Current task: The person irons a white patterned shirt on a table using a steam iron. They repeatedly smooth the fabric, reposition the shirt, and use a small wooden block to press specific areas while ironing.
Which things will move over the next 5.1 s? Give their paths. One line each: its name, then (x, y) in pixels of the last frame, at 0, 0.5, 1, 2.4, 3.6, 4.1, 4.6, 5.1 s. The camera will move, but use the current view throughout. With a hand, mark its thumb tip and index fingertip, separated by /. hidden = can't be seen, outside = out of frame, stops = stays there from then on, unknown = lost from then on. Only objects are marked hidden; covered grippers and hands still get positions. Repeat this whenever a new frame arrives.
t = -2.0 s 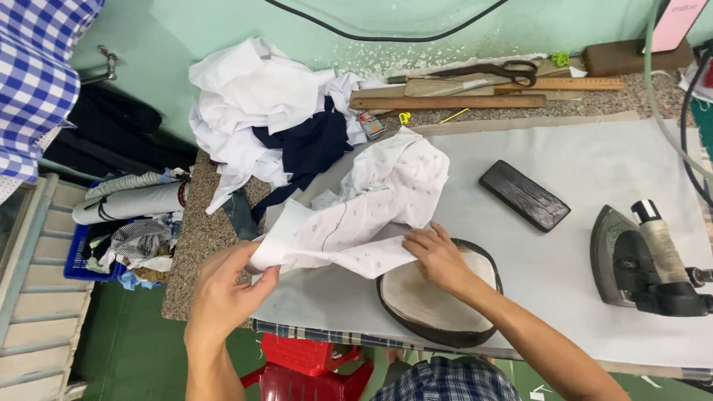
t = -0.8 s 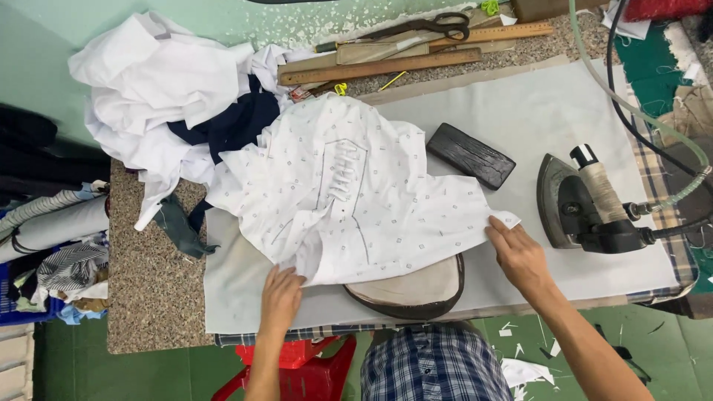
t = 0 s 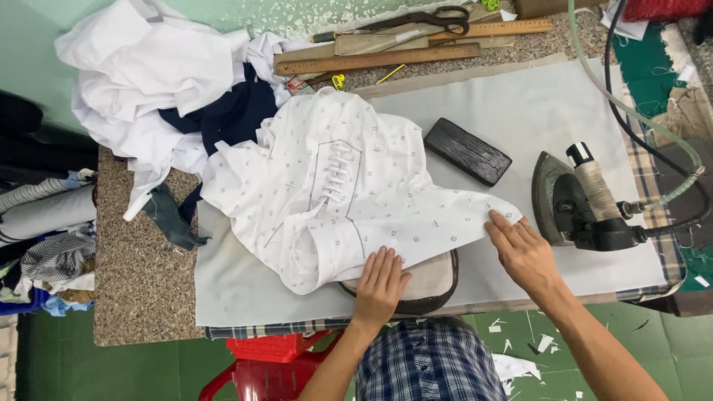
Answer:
steam iron: (583, 206) (583, 206) (583, 206) (583, 206) (472, 242) (367, 282) (381, 285) (399, 270)
left hand: (411, 272)/(400, 258) (425, 301)/(412, 263) (323, 285)/(320, 281) (390, 284)/(368, 246) (326, 300)/(296, 276) (285, 285)/(284, 277) (303, 345)/(286, 338) (348, 283)/(332, 235)
right hand: (506, 235)/(490, 225) (520, 248)/(501, 230) (389, 306)/(381, 265) (452, 279)/(462, 246) (452, 261)/(451, 226) (347, 304)/(345, 280) (346, 305)/(353, 280) (372, 281)/(385, 257)

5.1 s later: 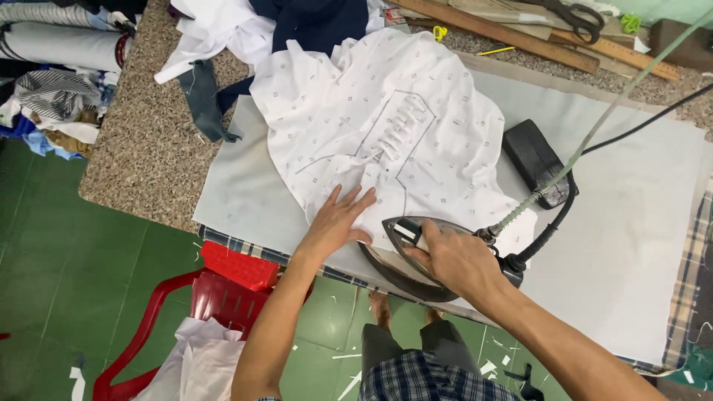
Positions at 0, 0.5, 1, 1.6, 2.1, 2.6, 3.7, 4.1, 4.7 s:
steam iron: (446, 254) (422, 242) (446, 253) (417, 248) (454, 271) (567, 317) (474, 213) (536, 264) (481, 257)
left hand: (372, 245)/(376, 191) (361, 251)/(367, 192) (364, 251)/(370, 194) (340, 253)/(319, 177) (272, 271)/(253, 209) (391, 262)/(360, 220) (446, 294)/(425, 257) (412, 251)/(400, 208) (430, 257)/(428, 207)
right hand: (411, 253)/(430, 235) (385, 237)/(406, 226) (414, 245)/(435, 236) (382, 251)/(398, 238) (418, 279)/(432, 264) (547, 315)/(564, 294) (436, 203)/(460, 199) (513, 245)/(532, 240) (482, 225)/(494, 244)

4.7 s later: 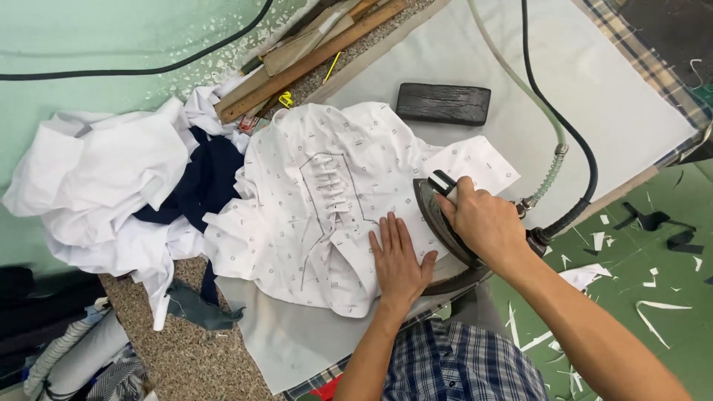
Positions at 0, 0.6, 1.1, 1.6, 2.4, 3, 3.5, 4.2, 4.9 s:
white patterned shirt: (340, 200) (340, 200) (340, 200) (340, 200) (325, 219) stops
steam iron: (466, 223) (563, 213) (606, 103) (599, 100) (599, 100) (599, 100) (599, 100) (599, 100) (591, 98)
left hand: (439, 251)/(401, 218) (443, 260)/(410, 226) (498, 240)/(459, 211) (392, 306)/(376, 299) (309, 342)/(309, 302) (425, 315)/(412, 303) (356, 310)/(362, 311) (439, 274)/(400, 251) (489, 211)/(443, 193)
right hand: (441, 202)/(465, 203) (531, 186)/(558, 185) (592, 67)/(620, 61) (545, 176)/(555, 142) (482, 225)/(461, 217) (475, 239)/(469, 208) (457, 278)/(441, 241) (414, 248)/(395, 231) (641, 102)/(623, 64)

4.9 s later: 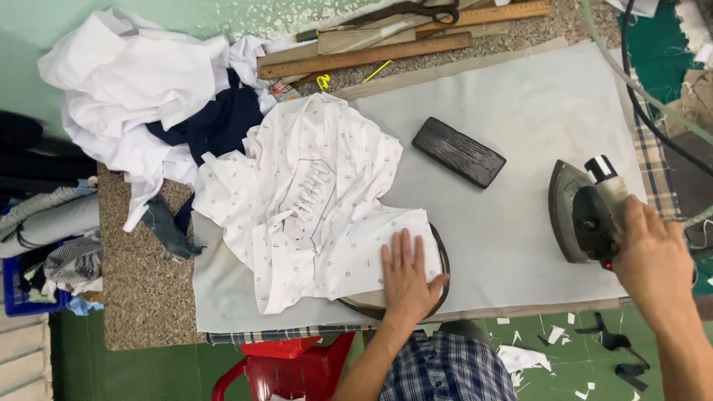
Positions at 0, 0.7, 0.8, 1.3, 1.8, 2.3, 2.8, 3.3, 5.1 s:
white patterned shirt: (312, 203) (312, 203) (312, 203) (312, 203) (312, 203) (312, 203) (315, 203) (313, 210) (251, 297)
steam iron: (596, 214) (414, 262) (383, 275) (418, 289) (539, 286) (588, 203) stops
oval pressing pad with dark rim: (390, 299) (390, 299) (390, 299) (390, 299) (390, 299) (390, 299) (390, 299) (389, 279) (423, 235)
left hand: (452, 271)/(419, 236) (327, 362)/(307, 343) (320, 366)/(300, 348) (302, 353)/(280, 333) (451, 294)/(414, 254) (418, 314)/(399, 291) (302, 311)/(271, 289) (209, 273)/(165, 275) unknown
right hand: (636, 240)/(636, 198) (366, 273)/(389, 252) (332, 280)/(355, 261) (376, 292)/(403, 281) (514, 268)/(538, 260) (581, 203)/(612, 187) (437, 297)/(456, 276) (414, 303)/(418, 279) (389, 390)/(401, 399)

